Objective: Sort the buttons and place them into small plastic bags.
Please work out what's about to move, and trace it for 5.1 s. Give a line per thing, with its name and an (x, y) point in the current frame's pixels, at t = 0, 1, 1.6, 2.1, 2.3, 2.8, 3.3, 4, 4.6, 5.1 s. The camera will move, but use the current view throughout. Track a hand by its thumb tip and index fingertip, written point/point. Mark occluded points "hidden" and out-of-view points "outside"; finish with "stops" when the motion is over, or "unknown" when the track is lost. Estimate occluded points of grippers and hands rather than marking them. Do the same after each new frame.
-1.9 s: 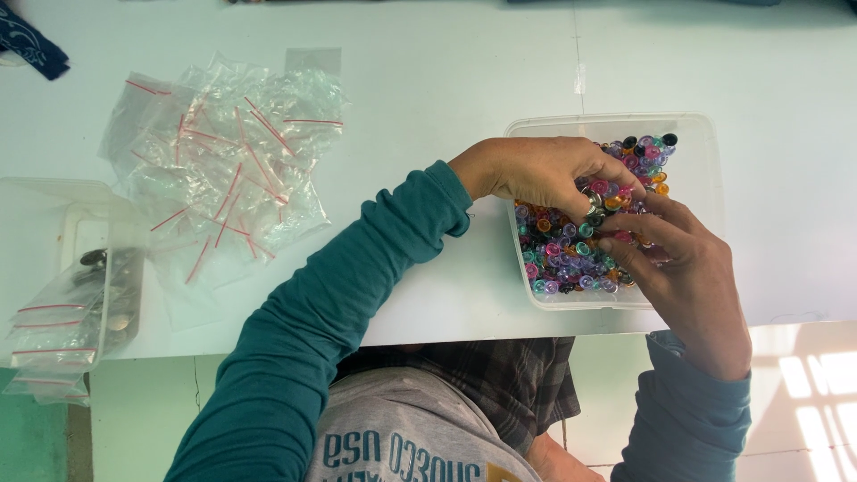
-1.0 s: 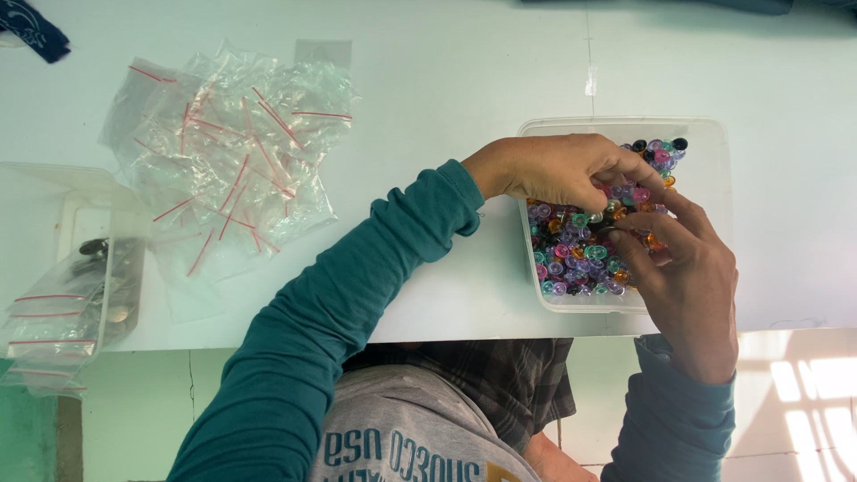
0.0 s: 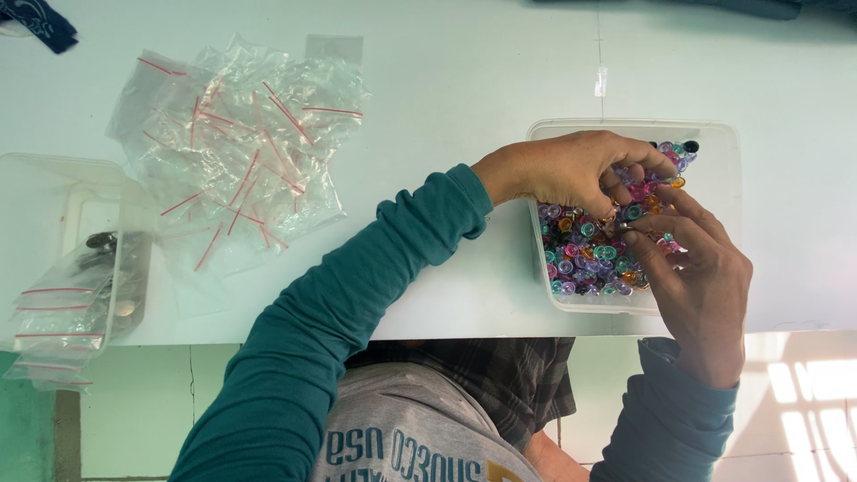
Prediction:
left hand: (609, 217)/(672, 174) (613, 216)/(613, 205) (407, 181)/(410, 178) (419, 179)/(424, 168) (501, 221)/(513, 209) (563, 256)/(558, 267) (564, 188)/(587, 192) (553, 187)/(564, 207) (557, 185)/(564, 202) (585, 193)/(573, 204)
right hand: (634, 237)/(632, 227) (611, 214)/(621, 212) (429, 193)/(428, 186) (436, 219)/(433, 201) (545, 243)/(529, 228) (608, 269)/(592, 263) (660, 202)/(639, 187) (662, 205)/(641, 196) (648, 254)/(634, 241) (639, 233)/(642, 232)

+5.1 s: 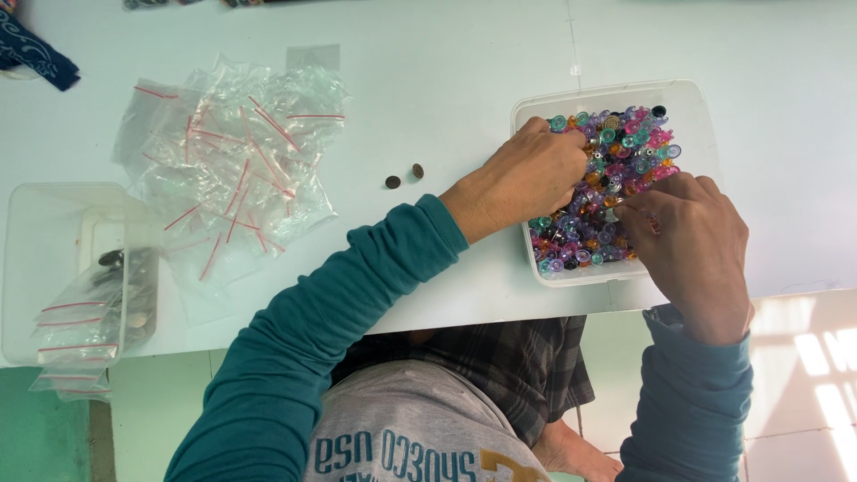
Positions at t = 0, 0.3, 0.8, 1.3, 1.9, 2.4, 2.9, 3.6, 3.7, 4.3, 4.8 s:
dark bronze button: hidden (588, 184) (481, 217) (467, 235) (437, 222) (379, 210) (382, 207) stops
left hand: (569, 175)/(559, 186) (578, 180)/(567, 185) (461, 223)/(455, 221) (445, 238)/(447, 237) (419, 227)/(414, 226) (367, 222)/(361, 219) (383, 216)/(379, 198) (543, 143)/(554, 161) (543, 146)/(554, 164) (563, 148)/(564, 163) (561, 153)/(561, 164)
right hand: (625, 208)/(629, 207) (608, 198)/(614, 198) (618, 191)/(615, 170) (603, 221)/(587, 204) (560, 178)/(562, 178) (404, 206)/(405, 204) (410, 211)/(408, 200) (603, 136)/(605, 124) (603, 137)/(606, 127) (605, 150)/(615, 146) (599, 156)/(605, 153)

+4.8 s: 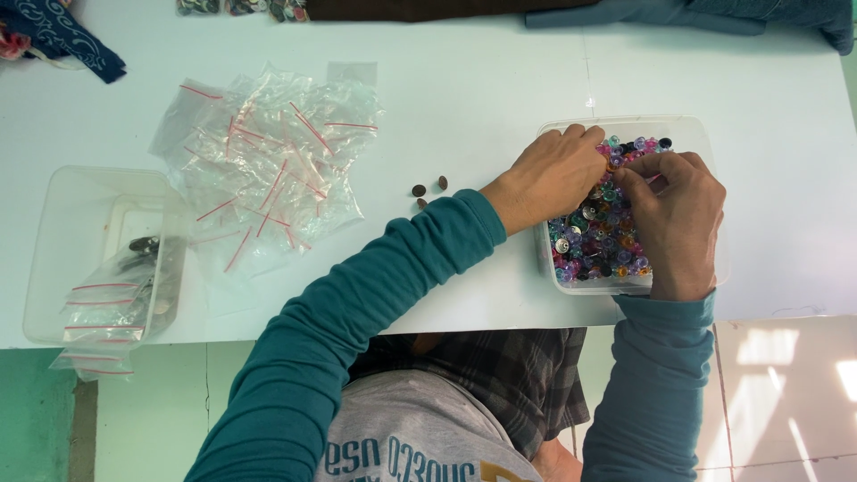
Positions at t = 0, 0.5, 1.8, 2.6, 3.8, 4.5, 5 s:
dark bronze button: hidden (530, 200) (421, 231) (413, 232) stops
dark bronze button: hidden (576, 189) (433, 233) (435, 226) stops
left hand: (582, 173)/(581, 183) (522, 199)/(520, 200) (411, 222)/(407, 228) (581, 239)/(556, 250) (578, 200)/(583, 219) (605, 186)/(600, 180) (611, 173)/(606, 169)
right hand: (621, 175)/(626, 173) (577, 182)/(584, 186) (430, 223)/(433, 223) (602, 245)/(591, 256) (635, 205)/(610, 218) (579, 222)/(573, 212) (604, 214)/(598, 193)

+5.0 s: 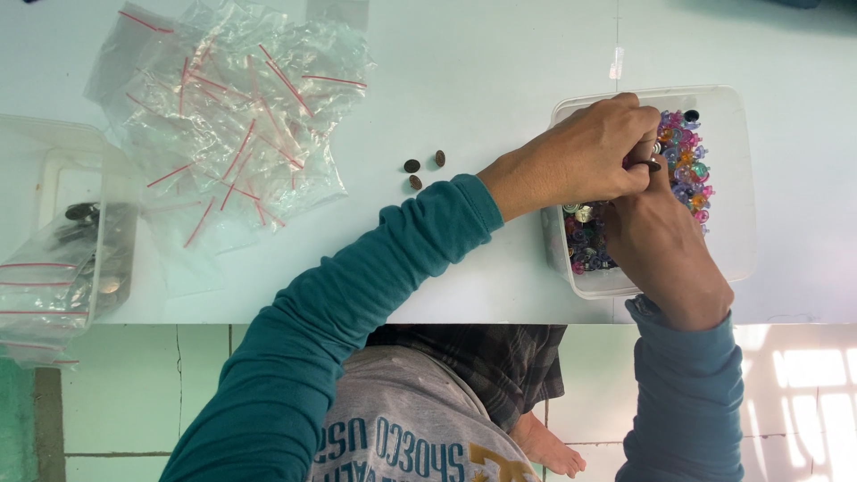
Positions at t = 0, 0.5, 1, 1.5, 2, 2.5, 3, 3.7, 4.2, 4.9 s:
dark bronze button: (651, 166) (645, 176) (647, 177) (646, 163) (424, 238) (420, 239) (414, 231) stops
dark bronze button: hidden hidden hidden (626, 203) (440, 249) (421, 244) stops
left hand: (636, 169)/(632, 164) (632, 177)/(624, 174) (626, 180)/(625, 179) (619, 176)/(605, 167) (391, 244)/(381, 248) (389, 242)/(379, 249) (383, 255)/(377, 250) (470, 321)/(475, 308) (587, 238)/(590, 259) (625, 187)/(632, 195)
right hand: (618, 211)/(615, 186) (636, 221)/(636, 212) (610, 233)/(612, 254) (636, 213)/(639, 203) (450, 250)/(447, 246) (426, 244)/(428, 241) (432, 242)/(434, 237) (524, 316)/(523, 303) (703, 243)/(678, 228) (642, 215)/(638, 200)

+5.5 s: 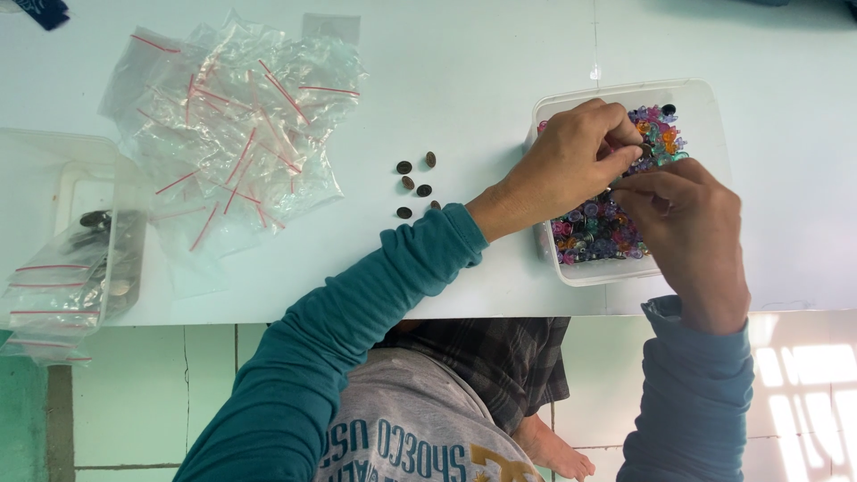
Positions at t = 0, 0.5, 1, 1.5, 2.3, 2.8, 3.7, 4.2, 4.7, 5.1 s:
dark bronze button: (644, 149) (641, 153) (610, 137) (400, 145) (393, 143) stops
dark bronze button: hidden hidden hidden (415, 147) (406, 140) (400, 135) stops
small clear zip bag with red stripe: hidden hidden hidden hidden (317, 96) (326, 87) (373, 108) (381, 109) (382, 105) (387, 117)
left hand: (636, 152)/(631, 152) (631, 152)/(625, 150) (598, 145)/(587, 147) (394, 148)/(390, 142) (309, 101)/(308, 86) (322, 103)/(273, 44) (388, 98)/(374, 107) (396, 104)/(380, 105) (411, 128)/(394, 64) (417, 144)/(412, 85)
right hand: (623, 197)/(622, 190) (582, 203)/(598, 200) (595, 172)/(599, 167) (435, 145)/(434, 140) (347, 109)/(341, 85) (367, 66)/(354, 63) (380, 116)/(389, 97) (378, 121)/(381, 123) (398, 123)/(401, 130) (408, 123)/(404, 129)

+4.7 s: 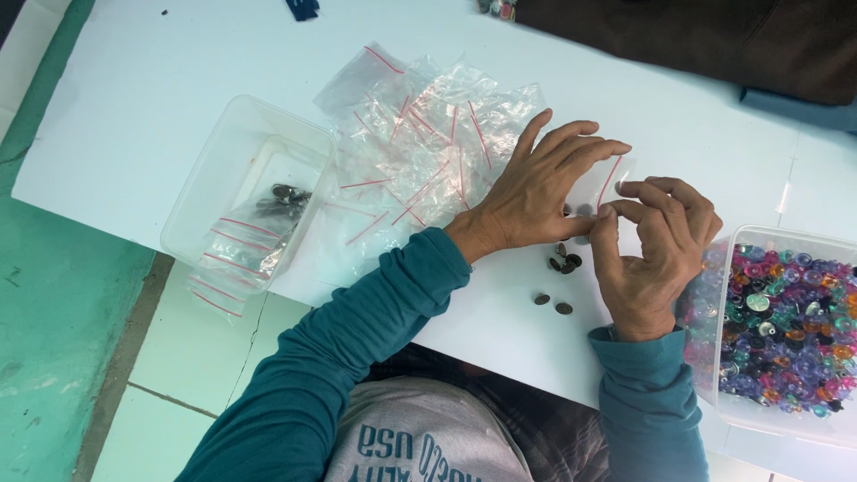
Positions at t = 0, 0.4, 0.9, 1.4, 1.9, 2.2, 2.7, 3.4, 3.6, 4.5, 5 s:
dark bronze button: (565, 209) (565, 209) (565, 209) (599, 200) (646, 188) (638, 190) hidden hidden hidden hidden hidden
dark bronze button: (584, 210) (584, 210) (584, 210) (591, 200) (599, 190) (604, 183) hidden hidden hidden hidden hidden
small clear zip bag with red stripe: (596, 183) (594, 195) (587, 159) (585, 158) (593, 178) (593, 184) (592, 180) (590, 172) (590, 172) (594, 184) (588, 165)
left hand: (613, 212)/(621, 151) (611, 228)/(631, 175) (607, 190)/(612, 132) (603, 194)/(609, 125) (609, 210)/(621, 148) (607, 216)/(621, 154) (607, 212)/(620, 151) (606, 204)/(617, 141) (604, 206)/(615, 142) (607, 217)/(624, 156) (605, 198)/(616, 137)
right hand: (610, 206)/(611, 214) (620, 209)/(613, 213) (638, 192)/(637, 173) (563, 217)/(560, 206) (642, 186)/(656, 176) (636, 187)/(647, 180) (653, 186)/(652, 175) (557, 236)/(558, 226) (561, 235)/(561, 225) (630, 193)/(637, 183) (643, 208)/(630, 196)

